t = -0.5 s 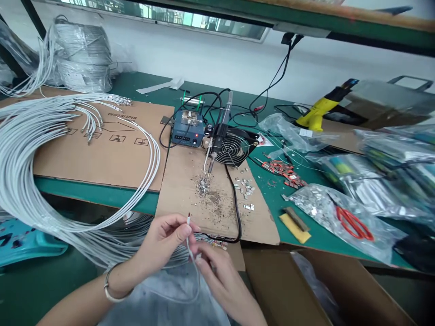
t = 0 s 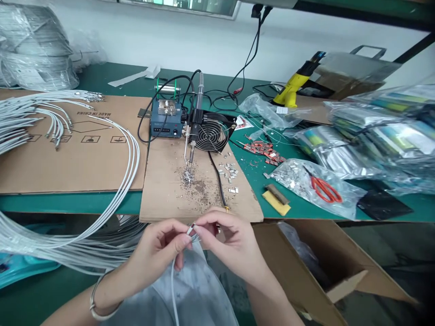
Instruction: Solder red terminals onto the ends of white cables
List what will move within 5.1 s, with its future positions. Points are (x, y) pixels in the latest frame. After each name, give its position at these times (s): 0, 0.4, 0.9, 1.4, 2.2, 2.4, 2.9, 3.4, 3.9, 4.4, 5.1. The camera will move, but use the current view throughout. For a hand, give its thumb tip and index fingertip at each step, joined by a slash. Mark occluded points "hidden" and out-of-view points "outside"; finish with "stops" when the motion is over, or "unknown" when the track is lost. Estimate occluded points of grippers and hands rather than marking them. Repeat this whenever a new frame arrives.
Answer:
white cable: (173, 281) (182, 274) (189, 264) (191, 264) (183, 259) (187, 259) (187, 262) (185, 247) (186, 259) (187, 248) (181, 224)
left hand: (190, 236)/(191, 243) (192, 234)/(194, 238) (191, 231)/(183, 238) (195, 230)/(184, 239) (183, 230)/(181, 236) (187, 230)/(182, 239) (185, 246)/(181, 251) (186, 247)/(186, 260) (188, 243)/(186, 248) (191, 241)/(189, 248) (170, 204)/(161, 212)
right hand: (195, 226)/(193, 227) (199, 228)/(194, 229) (193, 232)/(189, 225) (194, 224)/(199, 232) (192, 228)/(196, 233) (191, 225)/(195, 233) (220, 219)/(225, 232) (191, 240)/(185, 243) (206, 222)/(202, 219) (199, 236)/(199, 234) unknown

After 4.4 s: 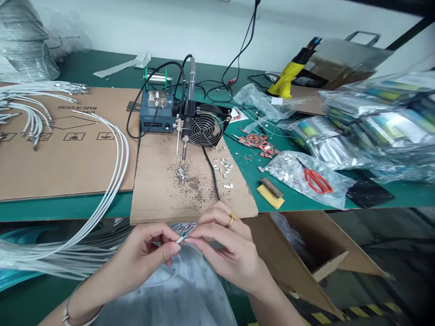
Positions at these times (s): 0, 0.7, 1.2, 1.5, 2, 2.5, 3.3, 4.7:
white cable: (179, 252) (172, 226) (145, 204) (146, 196) (146, 192) (146, 193) (146, 194) (146, 197)
red terminal: hidden hidden (237, 131) (189, 168) stops
left hand: (183, 245)/(181, 250) (159, 207)/(151, 214) (179, 172)/(177, 172) (182, 166)/(180, 169) stops

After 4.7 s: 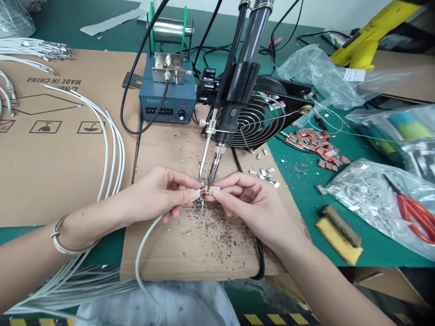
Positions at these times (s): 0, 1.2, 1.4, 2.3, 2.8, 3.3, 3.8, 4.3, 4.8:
white cable: (140, 250) (140, 250) (139, 250) (140, 263) (164, 325) outside outside outside outside
red terminal: (212, 190) (212, 190) (211, 191) (214, 212) (237, 244) (241, 252) (252, 272) (246, 268) (252, 273)
left hand: (203, 195)/(199, 196) (201, 197)/(197, 198) (204, 195)/(195, 197) (209, 219)/(195, 220) (239, 273)/(212, 257) (229, 272)/(215, 271) (247, 297)/(219, 289) (230, 290)/(211, 282) (246, 308)/(226, 296)
right hand: (211, 190)/(211, 189) (210, 190)/(211, 186) (210, 193)/(210, 189) (226, 214)/(225, 199) (234, 260)/(237, 259) (238, 269)/(237, 271) (299, 290)/(307, 311) (240, 287)/(242, 294) (240, 301)/outside

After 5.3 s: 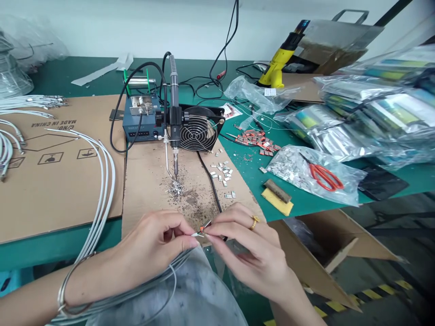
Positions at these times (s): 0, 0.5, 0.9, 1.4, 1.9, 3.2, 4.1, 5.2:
white cable: (174, 274) (175, 272) (155, 249) (140, 226) (139, 230) (140, 232) (139, 232) (138, 243)
red terminal: (204, 227) (204, 229) (194, 214) (181, 180) (180, 181) (179, 182) (181, 182) (183, 199)
left hand: (199, 238)/(190, 244) (199, 239)/(191, 244) (184, 217)/(185, 224) (174, 183)/(168, 189) (172, 186)/(167, 193) (172, 186)/(167, 193) (172, 187)/(168, 193) (174, 201)/(170, 209)
right hand: (212, 237)/(207, 233) (214, 231)/(210, 228) (194, 214)/(191, 210) (180, 180)/(178, 178) (179, 182)/(178, 182) (180, 185)/(179, 181) (181, 183)/(179, 180) (190, 199)/(180, 192)

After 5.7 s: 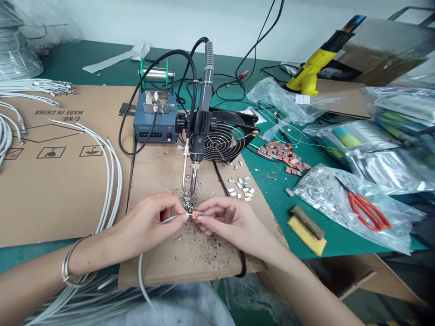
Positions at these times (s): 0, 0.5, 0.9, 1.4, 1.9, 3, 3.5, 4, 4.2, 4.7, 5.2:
red terminal: (196, 215) (193, 202) (196, 202) (196, 202) (195, 202) hidden hidden hidden hidden hidden hidden
white cable: hidden hidden hidden hidden hidden (97, 216) hidden outside outside outside outside
left hand: (184, 217)/(180, 224) (179, 206)/(177, 212) (181, 206)/(181, 212) (181, 206)/(183, 211) (180, 205)/(181, 210) (94, 240)/(97, 240) unknown
right hand: (196, 220)/(194, 214) (192, 203)/(191, 200) stops

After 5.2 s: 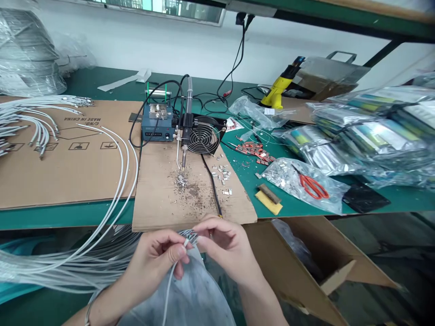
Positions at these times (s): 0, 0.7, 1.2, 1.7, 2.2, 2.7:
white cable: (170, 279) (158, 306) (157, 305) (151, 305) (170, 298) (172, 287)
left hand: (189, 246)/(188, 255) (193, 256)/(193, 277) (194, 259)/(192, 279) (187, 255)/(180, 277) (197, 256)/(196, 255) (195, 250)/(190, 256)
right hand: (197, 235)/(194, 231) (196, 258)/(189, 259) (198, 262)/(190, 264) (195, 256)/(191, 258) (198, 245)/(203, 252) (202, 236)/(203, 234)

